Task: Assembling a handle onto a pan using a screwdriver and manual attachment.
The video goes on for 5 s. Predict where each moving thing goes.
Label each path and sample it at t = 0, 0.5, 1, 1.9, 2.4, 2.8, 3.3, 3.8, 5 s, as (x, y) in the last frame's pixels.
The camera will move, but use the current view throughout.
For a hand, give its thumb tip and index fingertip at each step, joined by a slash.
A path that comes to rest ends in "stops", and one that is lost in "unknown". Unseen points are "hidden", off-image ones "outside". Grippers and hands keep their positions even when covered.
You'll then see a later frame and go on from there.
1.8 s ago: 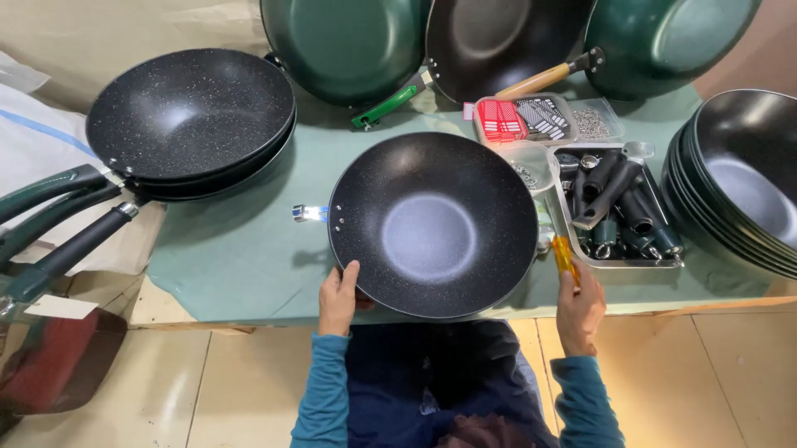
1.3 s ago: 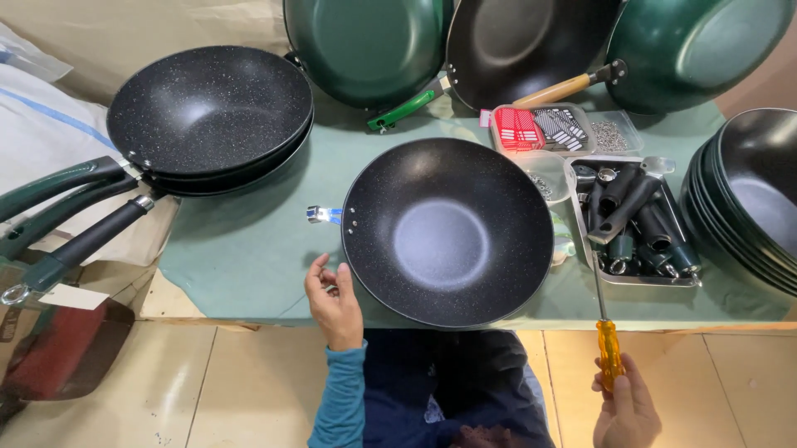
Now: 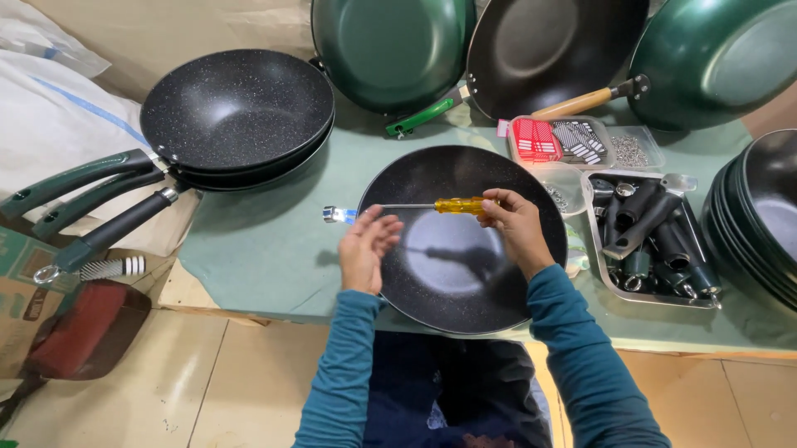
left hand: (376, 224)/(375, 206) (352, 217)/(354, 218) (353, 206)/(359, 217) (353, 207)/(360, 219) (352, 207)/(361, 216) (355, 205)/(363, 213) (353, 206)/(360, 210) stops

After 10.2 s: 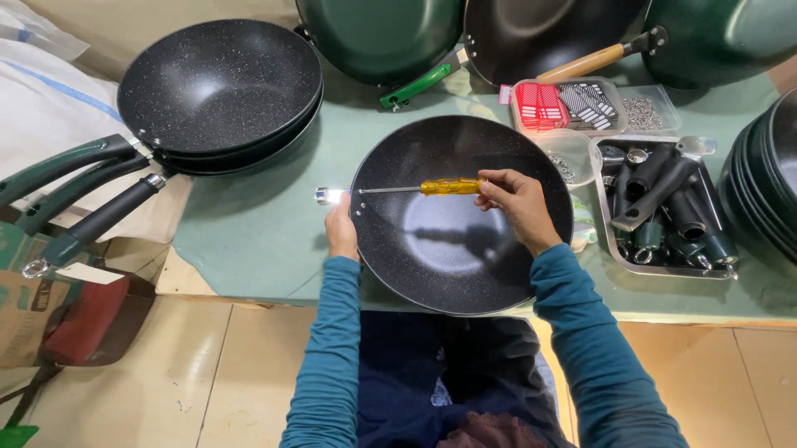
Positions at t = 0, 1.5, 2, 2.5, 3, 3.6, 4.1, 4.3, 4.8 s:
right hand: (480, 184)/(480, 174) (481, 182)/(475, 184) (479, 186)/(475, 188) (477, 180)/(475, 200) (474, 192)/(473, 174) stops

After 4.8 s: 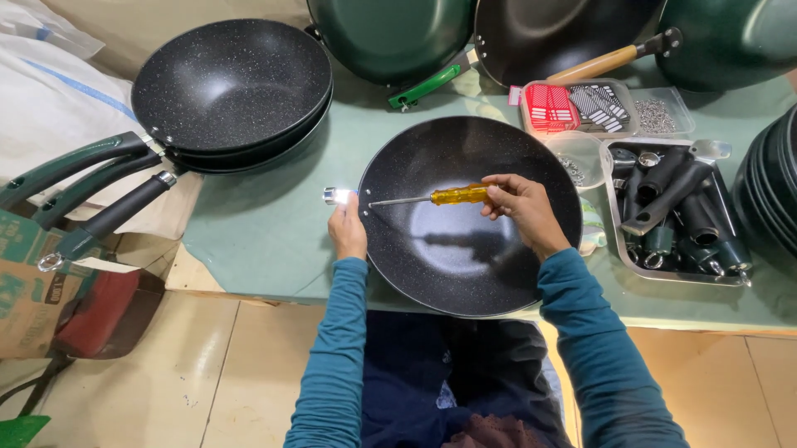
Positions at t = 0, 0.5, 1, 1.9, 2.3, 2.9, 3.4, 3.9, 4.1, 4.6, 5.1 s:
yellow-handled screwdriver: (437, 198) (437, 202) (439, 209) (437, 215) (438, 212) (435, 200) stops
right hand: (489, 189)/(484, 180) (489, 196)/(485, 190) (486, 208)/(483, 203) (484, 222)/(482, 213) (485, 218)/(481, 209) (487, 186)/(486, 188) (490, 198)/(486, 178) (489, 194)/(489, 196) (486, 205)/(490, 192) stops

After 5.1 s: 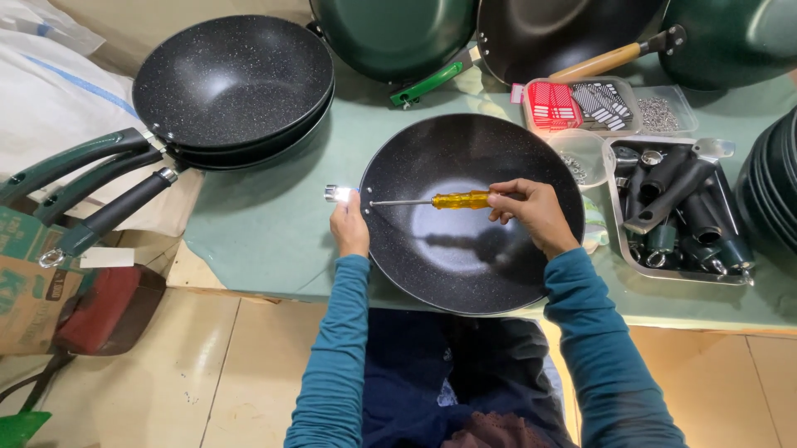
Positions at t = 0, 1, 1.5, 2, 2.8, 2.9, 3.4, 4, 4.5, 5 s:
left hand: (353, 193)/(356, 201) (352, 194)/(355, 202) (352, 194)/(356, 202) (353, 195)/(355, 200) (352, 194)/(355, 201) (353, 194)/(355, 201) (352, 194)/(355, 201) (352, 193)/(354, 200) (352, 194)/(358, 199) (356, 212)/(363, 209)
right hand: (490, 199)/(492, 188) (491, 200)/(491, 193) (490, 208)/(490, 192) (489, 216)/(488, 198) (494, 199)/(488, 194) (493, 199)/(488, 197) (486, 213)/(486, 198) (490, 210)/(489, 193) stops

